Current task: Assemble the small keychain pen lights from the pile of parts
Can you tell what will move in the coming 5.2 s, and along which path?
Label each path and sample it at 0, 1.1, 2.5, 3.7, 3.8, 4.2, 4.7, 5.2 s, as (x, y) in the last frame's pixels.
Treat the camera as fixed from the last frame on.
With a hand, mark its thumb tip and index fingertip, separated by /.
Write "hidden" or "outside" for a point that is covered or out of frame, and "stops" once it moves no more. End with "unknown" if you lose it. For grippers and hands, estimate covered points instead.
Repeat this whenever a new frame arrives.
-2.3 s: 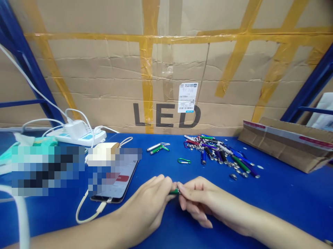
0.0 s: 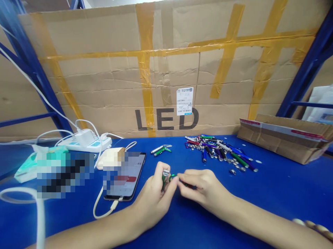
green pen light: (164, 180) (169, 172) (160, 151) stops
green carabiner clip: (174, 176) (180, 170) (167, 147) stops
blue pen light body: hidden hidden hidden (177, 169) (177, 170) (184, 184) (185, 183) (179, 178)
left hand: (174, 178)/(171, 180) (169, 173)/(171, 179) (209, 156)/(205, 149) (183, 171)/(184, 172) (182, 171)/(182, 170) (189, 183)/(186, 187) (190, 187)/(191, 193) (182, 179)/(184, 186)
right hand: (178, 180)/(182, 194) (181, 173)/(189, 190) (221, 145)/(215, 143) (196, 154)/(192, 153) (197, 154)/(194, 154) (197, 154)/(194, 154) (193, 155)/(191, 157) (195, 154)/(195, 157)

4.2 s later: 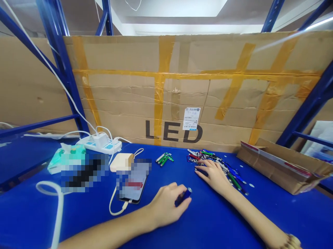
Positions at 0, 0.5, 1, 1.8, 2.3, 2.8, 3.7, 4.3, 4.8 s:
blue pen light body: (183, 197) (184, 196) (179, 191) (178, 190) (179, 191) (177, 189) (180, 195) stops
left hand: (188, 197)/(185, 200) (188, 201)/(188, 206) (182, 192)/(182, 199) (180, 189)/(184, 191) (180, 192)/(184, 193) (181, 188)/(183, 194) (183, 195)/(186, 196) stops
right hand: (196, 170)/(195, 169) (193, 171)/(191, 171) (195, 169)/(194, 171) (191, 186)/(186, 182) (192, 191)/(186, 190) (201, 171)/(196, 168) (202, 170)/(203, 171) stops

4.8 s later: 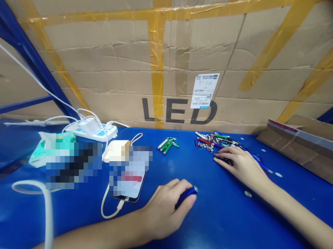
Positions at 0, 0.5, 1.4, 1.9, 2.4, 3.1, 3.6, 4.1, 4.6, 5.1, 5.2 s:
blue pen light body: (188, 194) (187, 193) (188, 187) (185, 185) (181, 180) (189, 188) (192, 193) (192, 195) (187, 188) (188, 192) (188, 192)
silver end cap with ring: (248, 194) (248, 194) (248, 194) (248, 194) (248, 194) hidden hidden hidden (253, 192) (217, 179) (213, 174)
left hand: (192, 195)/(195, 197) (191, 194)/(194, 197) (186, 189)/(190, 196) (185, 187)/(192, 190) (182, 180)/(187, 181) (187, 188)/(196, 190) (189, 191)/(199, 194) (192, 195)/(200, 198) (190, 189)/(195, 192) (193, 193)/(197, 195) (193, 193)/(196, 195)
right hand: (215, 158)/(214, 157) (215, 158)/(217, 160) (201, 190)/(191, 190) (201, 196)/(193, 186) (223, 157)/(222, 158) (207, 195)/(200, 193) (202, 199)/(201, 198) (215, 180)/(214, 178) (250, 198)/(241, 184) (216, 180)/(211, 179) (212, 177)/(207, 175)

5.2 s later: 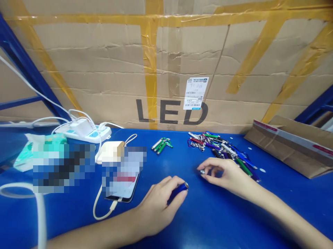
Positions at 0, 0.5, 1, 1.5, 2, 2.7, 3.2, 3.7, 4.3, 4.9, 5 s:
blue pen light body: (180, 190) (181, 191) (181, 192) (181, 192) (181, 192) (182, 193) (182, 193) (182, 192) (187, 198) (192, 205) (189, 200)
silver end cap with ring: (202, 172) (202, 180) (196, 175) (194, 176) (194, 186) (191, 185) (196, 183) (192, 187) (195, 197) (196, 205) (194, 200)
left hand: (184, 190)/(187, 191) (183, 194)/(187, 196) (184, 194)/(188, 196) (185, 194)/(189, 195) (185, 194)/(189, 195) (184, 196)/(188, 195) (185, 194)/(189, 195) (184, 195)/(189, 195) (186, 200)/(188, 201) (188, 204)/(187, 204) (187, 201)/(187, 201)
right hand: (202, 174)/(198, 172) (199, 179)/(195, 180) (194, 175)/(188, 174) (195, 177)/(190, 175) (192, 187)/(191, 186) (191, 181)/(189, 186) (196, 182)/(193, 185) (191, 186)/(193, 188) (192, 194)/(195, 199) (190, 197)/(204, 224) (191, 189)/(200, 216)

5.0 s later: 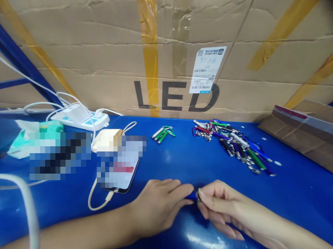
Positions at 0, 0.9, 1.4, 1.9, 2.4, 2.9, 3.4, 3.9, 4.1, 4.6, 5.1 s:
blue pen light body: (192, 196) (195, 203) (190, 193) (185, 190) (187, 195) (187, 196) (180, 187) (169, 178) (175, 187) (177, 194) (166, 188)
silver end cap with ring: (198, 196) (200, 203) (198, 192) (194, 187) (197, 192) (197, 193) (188, 180) (176, 171) (185, 184) (188, 192) (175, 185)
blue carabiner clip: hidden hidden hidden hidden hidden hidden hidden (196, 182) (195, 193) (196, 194) (189, 189)
left hand: (191, 198)/(190, 196) (189, 201)/(192, 199) (190, 197)/(194, 193) (185, 194)/(194, 189) (188, 199)/(195, 194) (188, 201)/(193, 196) (182, 190)/(184, 192) (183, 175)/(179, 184) (190, 189)/(187, 191) (187, 194)/(189, 192) (180, 183)/(188, 190)
right hand: (197, 188)/(206, 217) (192, 206)/(209, 230) (197, 183)/(208, 214) (212, 155)/(211, 154) (219, 146)/(221, 132) (231, 139)/(226, 138) (239, 131)/(234, 127) (192, 187)/(186, 167) (187, 201)/(180, 175) (187, 208)/(180, 175) (194, 196)/(175, 198)

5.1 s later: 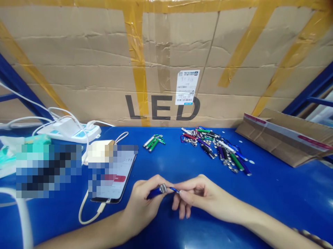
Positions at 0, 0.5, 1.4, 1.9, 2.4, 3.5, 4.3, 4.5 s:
blue pen light body: (156, 192) (160, 200) (164, 208) (166, 211) (164, 192) (176, 197) (174, 191) (172, 188)
silver end cap with ring: (163, 188) (168, 198) (170, 210) (172, 214) (173, 190) (182, 194) (179, 186) (177, 183)
blue carabiner clip: (174, 190) (180, 196) (178, 195) (179, 200) (181, 177) (180, 186) (178, 183) (178, 179)
left hand: (168, 186)/(174, 191) (164, 192)/(180, 199) (158, 194)/(179, 196) (158, 195)/(179, 197) (175, 191)/(174, 176) (176, 190)/(179, 207) (177, 187)/(178, 200) (172, 182)/(175, 195)
right hand: (177, 194)/(163, 199) (177, 203)/(165, 204) (176, 198)/(177, 213) (175, 197)/(173, 212) (178, 179)/(170, 180) (192, 182)/(175, 178) (189, 181)/(173, 177) (189, 178)/(173, 174)

